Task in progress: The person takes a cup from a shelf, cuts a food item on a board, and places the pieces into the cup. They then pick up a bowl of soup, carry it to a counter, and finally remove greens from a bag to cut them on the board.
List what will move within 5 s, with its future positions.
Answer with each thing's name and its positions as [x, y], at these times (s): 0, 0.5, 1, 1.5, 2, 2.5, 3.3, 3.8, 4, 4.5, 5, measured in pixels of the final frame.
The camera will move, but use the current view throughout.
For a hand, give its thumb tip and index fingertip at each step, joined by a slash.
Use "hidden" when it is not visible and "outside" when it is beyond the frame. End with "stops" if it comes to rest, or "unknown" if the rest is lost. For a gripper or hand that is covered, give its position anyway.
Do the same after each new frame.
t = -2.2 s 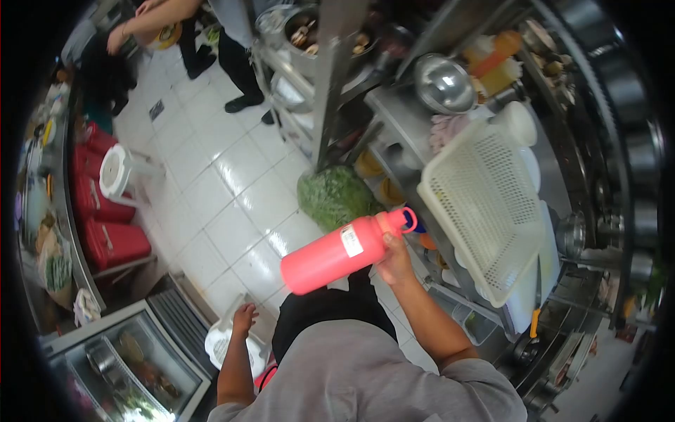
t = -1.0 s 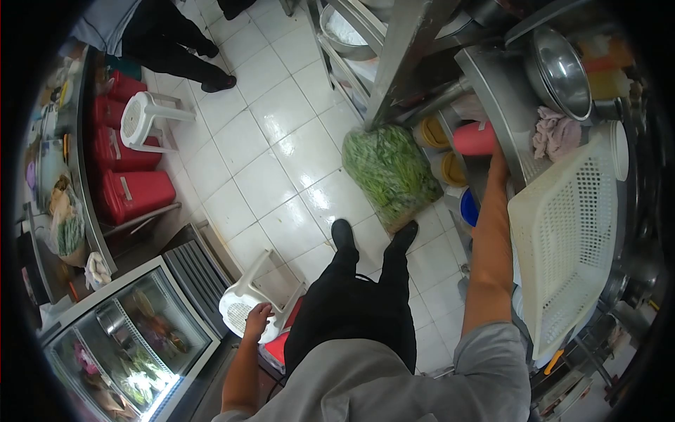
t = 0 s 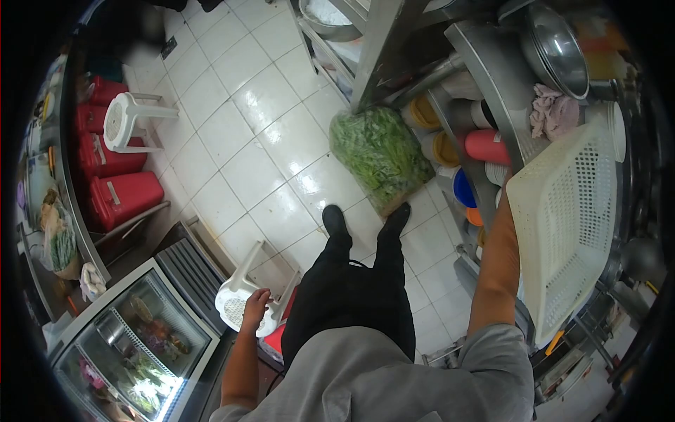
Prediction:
clear plastic bag of greens: [380, 157] [380, 157] [380, 157] [380, 157] [380, 157] [380, 157] [373, 157] [382, 178] [383, 209] [387, 264] [439, 309]
left hand: [267, 290]/[269, 288] [275, 285]/[277, 284] [276, 249]/[277, 243] [352, 287]/[349, 267] [302, 285]/[298, 283] [330, 220]/[329, 218] [314, 238]/[310, 233] [317, 247]/[315, 245] [317, 263]/[315, 261] [395, 302]/[388, 290] [437, 339]/[432, 325]
right hand: [514, 149]/[527, 145] [418, 245]/[425, 236] [422, 291]/[425, 282] [347, 386]/[344, 371] [425, 342]/[425, 341] [381, 236]/[384, 237] [346, 130]/[352, 121] [372, 197]/[385, 205] [391, 236]/[401, 241] [424, 307]/[432, 306] [450, 362]/[451, 356]

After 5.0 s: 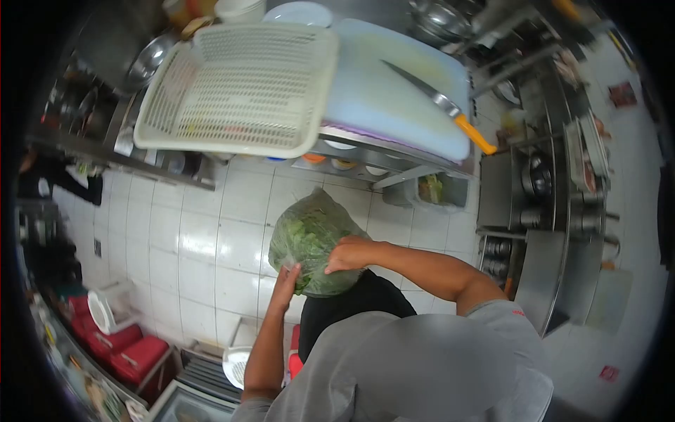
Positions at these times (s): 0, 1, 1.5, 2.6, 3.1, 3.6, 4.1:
clear plastic bag of greens: [315, 241] [412, 294] [493, 361] [525, 272] [510, 264] [567, 253] [571, 224]
left hand: [297, 261]/[298, 255] [404, 326]/[398, 327] outside [558, 267]/[542, 252] [615, 300]/[606, 298] [636, 328]/[632, 318] [600, 225]/[597, 222]
right hand: [329, 269]/[339, 265] [457, 223]/[450, 226] [469, 185]/[463, 185] [470, 266]/[444, 271] [495, 280]/[484, 269] [553, 274]/[553, 259] [572, 260]/[572, 248]

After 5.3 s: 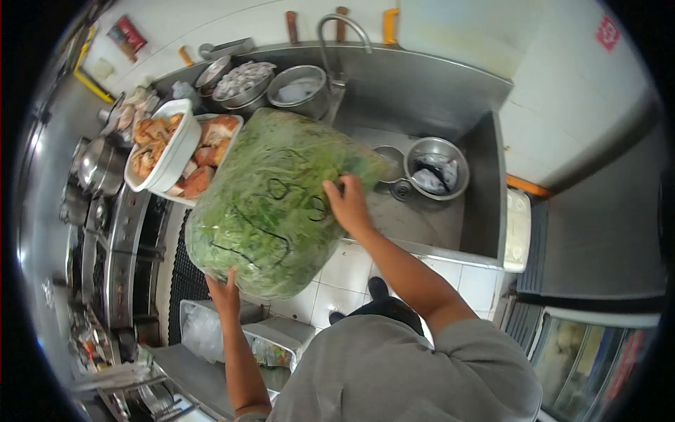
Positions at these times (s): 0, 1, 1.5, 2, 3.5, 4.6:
clear plastic bag of greens: [272, 200] [267, 201] [276, 203] [259, 211] [250, 218] [262, 208]
left hand: [232, 268]/[215, 262] [330, 227]/[325, 180] [319, 194]/[314, 189] [305, 240]/[296, 234] [253, 225]/[226, 226] [199, 221]/[191, 212]
right hand: [328, 183]/[341, 177] [326, 204]/[321, 202] [288, 166]/[277, 142] [285, 130]/[285, 126] [257, 112]/[267, 109] [363, 106]/[368, 103]

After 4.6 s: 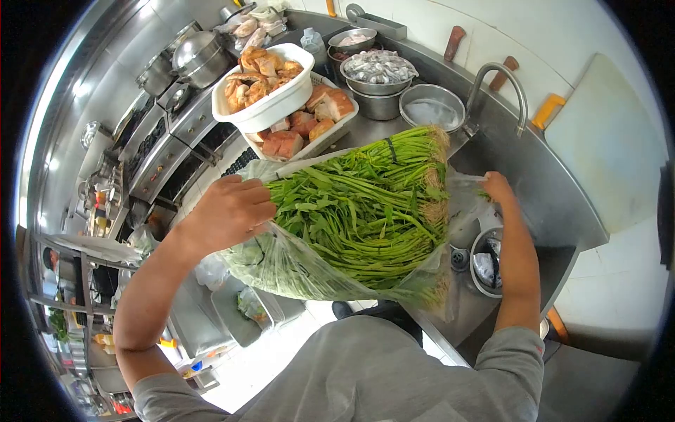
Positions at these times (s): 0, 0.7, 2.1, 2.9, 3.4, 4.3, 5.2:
clear plastic bag of greens: [329, 227] [328, 231] [324, 235] [307, 241] [331, 231] [350, 232] [351, 234]
tied bunch of water spinach with roots: [356, 211] [356, 211] [356, 211] [356, 211] [356, 211] [356, 211] [395, 216]
left hand: [260, 222]/[256, 215] [295, 215]/[297, 192] [268, 233]/[254, 231] [267, 252]/[257, 246] [249, 256]/[262, 246] [249, 286]/[227, 269] [391, 203]/[396, 173]
right hand: [478, 174]/[484, 173] [330, 164]/[337, 152] [365, 194]/[371, 158] [383, 277]/[371, 227] [391, 270]/[386, 227] [428, 262]/[442, 215] [439, 236]/[421, 235]

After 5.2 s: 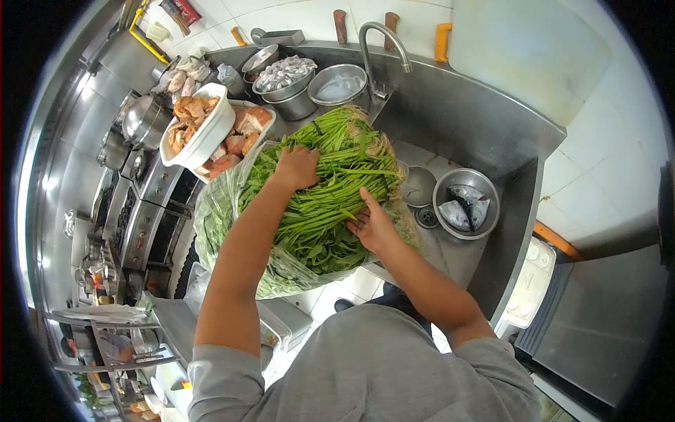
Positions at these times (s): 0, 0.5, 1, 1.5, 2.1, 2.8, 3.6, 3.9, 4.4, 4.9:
clear plastic bag of greens: [295, 211] [295, 211] [295, 211] [295, 211] [295, 211] [295, 211] [274, 228] [275, 228] [275, 216] [267, 228]
tied bunch of water spinach with roots: [329, 190] [329, 188] [327, 179] [320, 165] [322, 164] [313, 158] [342, 131] [375, 104] [415, 76] [391, 90]
left hand: [316, 178]/[312, 152] [322, 165]/[315, 141] [326, 159]/[322, 138] [327, 122]/[315, 129] [339, 161]/[318, 126] [292, 243]/[280, 214] [258, 266]/[257, 256] [263, 259]/[260, 251] [292, 241]/[289, 230] [288, 272]/[280, 252]
right hand: [363, 187]/[354, 196] [358, 179]/[345, 184] [357, 165]/[336, 165] [350, 136]/[327, 132] [338, 135]/[336, 141] [340, 122]/[323, 122] [392, 59]/[364, 51] [512, 30]/[488, 9] [558, 41]/[550, 31] [524, 27]/[511, 16]

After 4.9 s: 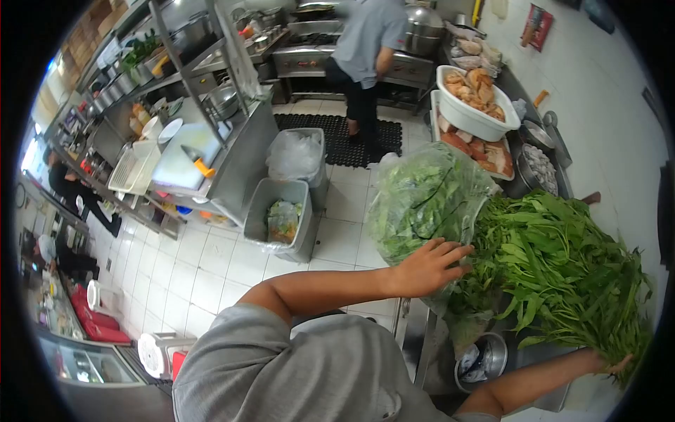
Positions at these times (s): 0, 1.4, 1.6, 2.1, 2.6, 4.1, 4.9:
tied bunch of water spinach with roots: [570, 280] [215, 168] [202, 161] [149, 146] [134, 132] [181, 160] [182, 159]
knife with orange handle: [197, 162] [197, 162] [197, 162] [197, 162] [193, 163] [178, 179] [184, 168]
left hand: [445, 274]/[467, 264] [210, 193]/[223, 164] [195, 181]/[211, 162] [132, 159]/[155, 148] [122, 145]/[139, 126] [185, 169]/[192, 146] [185, 170]/[190, 151]
right hand: [627, 348]/[631, 336] [209, 162]/[217, 156] [193, 156]/[205, 150] [188, 161]/[195, 156] [196, 172]/[198, 162] [173, 196]/[179, 195] [179, 185]/[184, 182]

